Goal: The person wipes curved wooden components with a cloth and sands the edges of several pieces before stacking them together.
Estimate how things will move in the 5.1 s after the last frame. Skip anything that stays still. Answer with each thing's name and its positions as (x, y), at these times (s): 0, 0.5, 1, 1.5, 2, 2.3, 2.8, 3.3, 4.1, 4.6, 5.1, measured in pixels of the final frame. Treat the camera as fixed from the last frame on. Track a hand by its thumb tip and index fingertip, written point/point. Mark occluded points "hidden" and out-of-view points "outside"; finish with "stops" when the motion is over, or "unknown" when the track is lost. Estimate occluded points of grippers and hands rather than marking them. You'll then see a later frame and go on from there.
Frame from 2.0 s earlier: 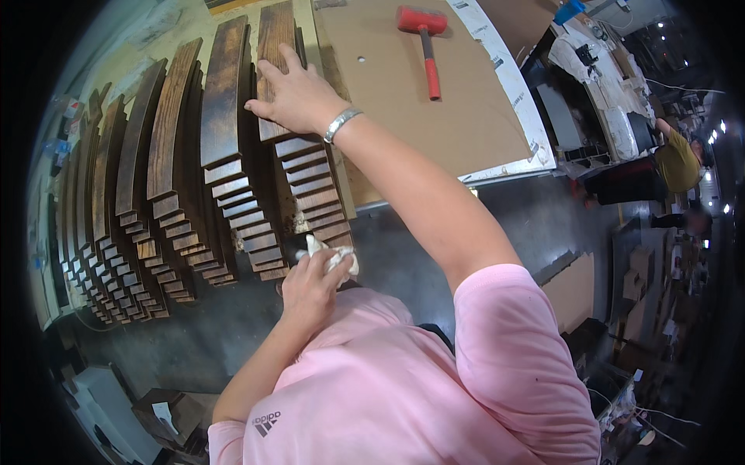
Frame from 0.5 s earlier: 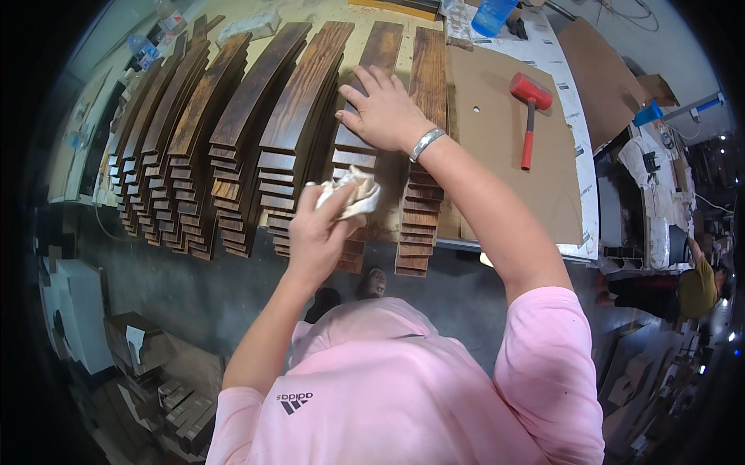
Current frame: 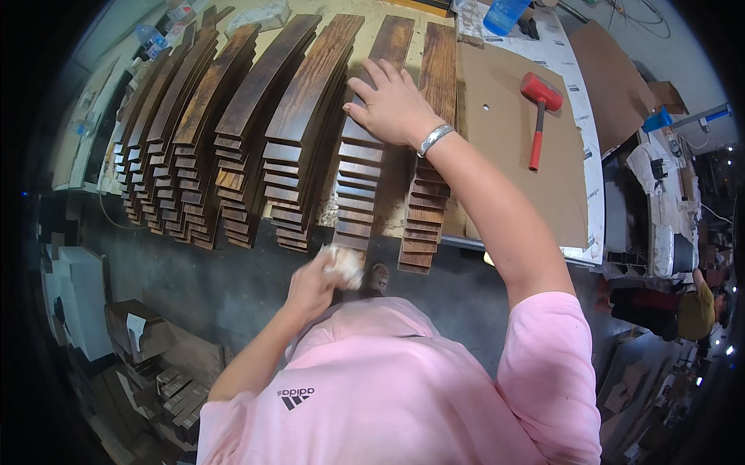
crumpled white cloth: (345, 266) (332, 263) (282, 225) (271, 198) (307, 261) (303, 225) (299, 243) (292, 242) (280, 244) (286, 248) (305, 254)
left hand: (330, 275)/(346, 271) (328, 280)/(338, 269) (296, 255)/(294, 234) (281, 228)/(275, 202) (303, 273)/(312, 260) (302, 267)/(311, 254) (320, 246)/(302, 254) (312, 243)/(299, 242) (306, 246)/(302, 248) (298, 246)/(290, 249) (312, 243)/(305, 250)
right hand: (348, 105)/(354, 78) (352, 104)/(358, 78) (355, 106)/(360, 79) (286, 107)/(292, 72) unknown

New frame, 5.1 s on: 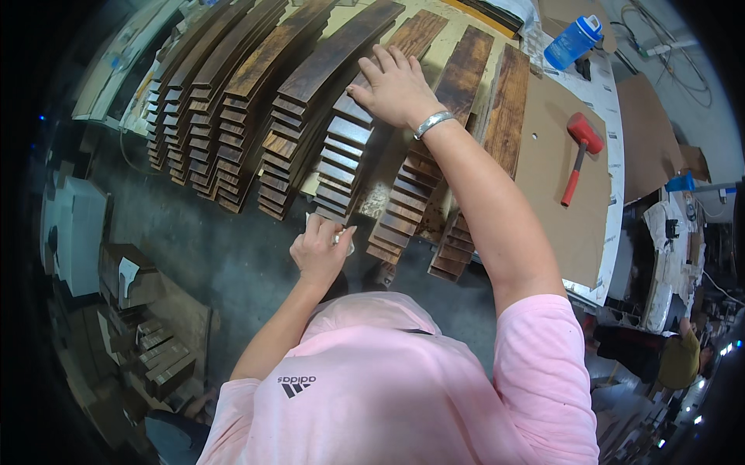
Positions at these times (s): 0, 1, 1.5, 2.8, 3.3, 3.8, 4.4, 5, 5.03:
crumpled white cloth: (338, 237) (317, 247) (284, 238) (279, 253) (261, 232) (236, 184) (216, 227) (222, 151) (222, 141)
left hand: (347, 229)/(338, 233) (315, 251)/(313, 246) (284, 247)/(282, 234) (276, 252)/(286, 242) (252, 245)/(253, 221) (230, 196)/(237, 185) (210, 228)/(214, 226) (220, 154)/(219, 146) (219, 142)/(220, 131)
right hand: (351, 87)/(365, 57) (356, 85)/(369, 54) (342, 73)/(352, 40) (310, 74)/(318, 54) (303, 68)/(308, 43) (261, 74)/(264, 52) (259, 73)/(264, 54) (261, 69)/(268, 57) (262, 69)/(268, 58)

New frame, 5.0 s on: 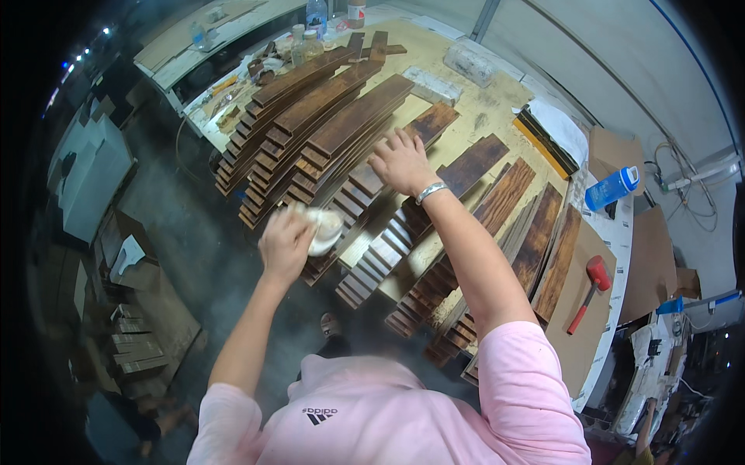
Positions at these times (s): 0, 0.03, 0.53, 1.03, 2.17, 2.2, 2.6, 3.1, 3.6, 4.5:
crumpled white cloth: (320, 228) (326, 220) (263, 292) (330, 144) (323, 146) (325, 146) (326, 152) (328, 156) (324, 149) (309, 143)
left hand: (317, 230)/(319, 222) (321, 219)/(327, 210) (257, 291)/(264, 288) (323, 157)/(330, 146) (327, 149)/(319, 136) (327, 150)/(319, 136) (330, 153)/(321, 136) (329, 155)/(320, 140) (321, 149)/(314, 136) (306, 159)/(318, 149)
right hand: (372, 158)/(377, 146) (372, 158)/(377, 147) (372, 159)/(376, 144) (348, 133)/(355, 110) (334, 123)/(342, 117) stops

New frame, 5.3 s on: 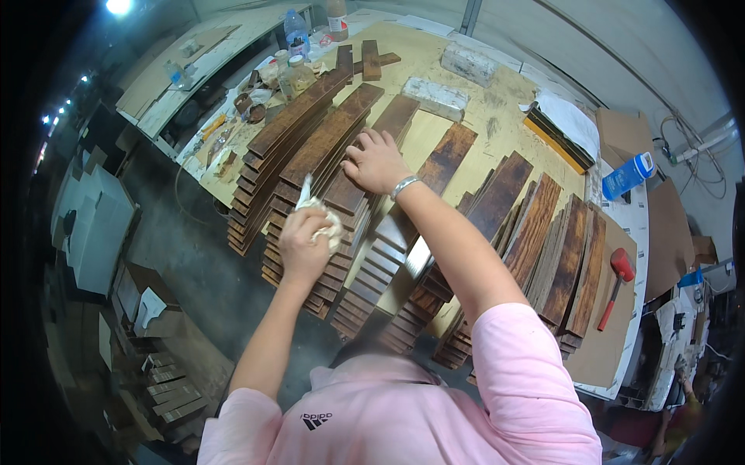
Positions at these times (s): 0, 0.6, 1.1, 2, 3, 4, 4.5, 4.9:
crumpled white cloth: (322, 221) (328, 206) (327, 205) (325, 219) (298, 341) (316, 319) (305, 328) (281, 172)
left hand: (325, 227)/(330, 221) (344, 207)/(329, 192) (342, 209)/(329, 192) (328, 252)/(336, 241) (302, 336)/(302, 324) (315, 314)/(310, 295) (303, 325)/(296, 308) (272, 185)/(275, 160)
right hand: (345, 164)/(350, 152) (346, 165)/(350, 154) (344, 165)/(349, 153) (346, 163)/(351, 152) (351, 162)/(356, 151) (334, 289)/(311, 284) (309, 295)/(290, 283) (300, 144)/(304, 134)

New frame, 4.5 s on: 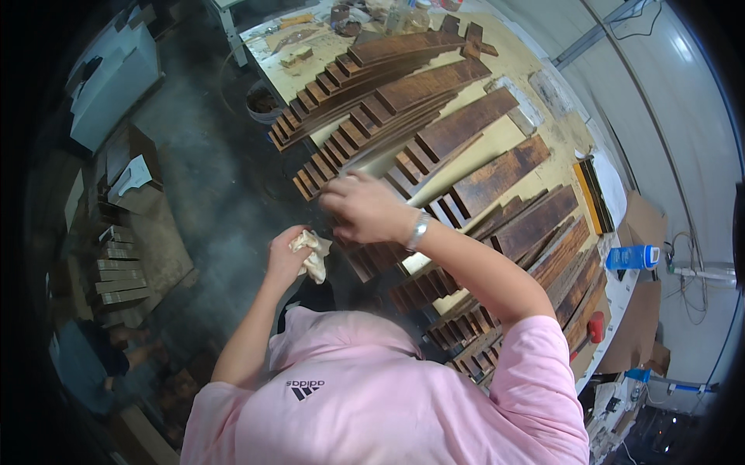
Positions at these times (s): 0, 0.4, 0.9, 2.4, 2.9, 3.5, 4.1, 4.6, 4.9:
crumpled white cloth: (311, 253) (373, 52) (361, 72) (315, 138) (285, 181) outside (345, 13) (288, 63) (330, 18)
left hand: (310, 249)/(310, 229) (373, 92)/(391, 71) (371, 128)/(393, 120) (302, 188)/(307, 190) (282, 206)/(290, 209) (313, 55)/(330, 51) (351, 77)/(353, 68) (286, 116)/(290, 120) (324, 82)/(343, 74)
right hand: (344, 219)/(332, 199) (401, 74)/(405, 68) (406, 85)/(409, 87) (406, 84)/(408, 85) (403, 81)/(407, 84) (387, 44)/(392, 39) (377, 48)/(381, 54) stops

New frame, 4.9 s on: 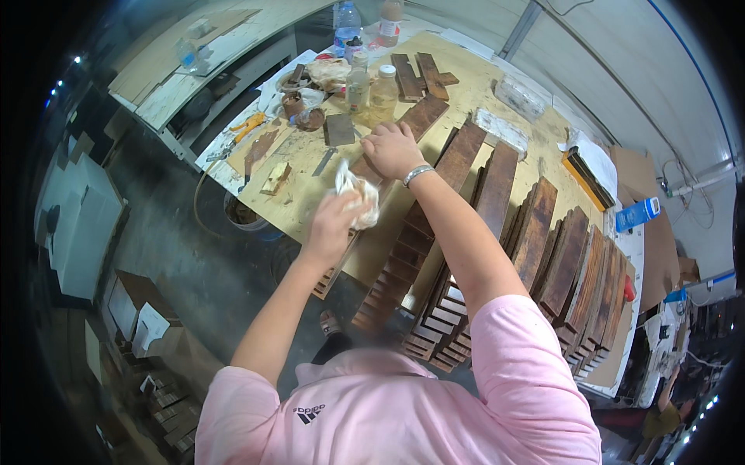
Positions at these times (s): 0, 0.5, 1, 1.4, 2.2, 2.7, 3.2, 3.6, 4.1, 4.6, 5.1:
crumpled white cloth: (357, 198) (306, 262) (293, 329) (301, 324) (309, 302) (296, 158) (305, 157) stops
gray sanding block: (339, 129) (339, 129) (339, 129) (339, 129) (339, 129) (339, 129) (348, 125) (341, 185) (321, 180) (332, 180) (319, 191)
left hand: (340, 221)/(358, 206) (313, 293)/(321, 293) (298, 326)/(304, 322) (301, 323)/(306, 318) (305, 283)/(305, 289) (317, 170)/(314, 162) (359, 135)/(348, 121) (339, 207)/(336, 172) (318, 207)/(312, 178) (326, 208)/(316, 177) (315, 220)/(309, 189)

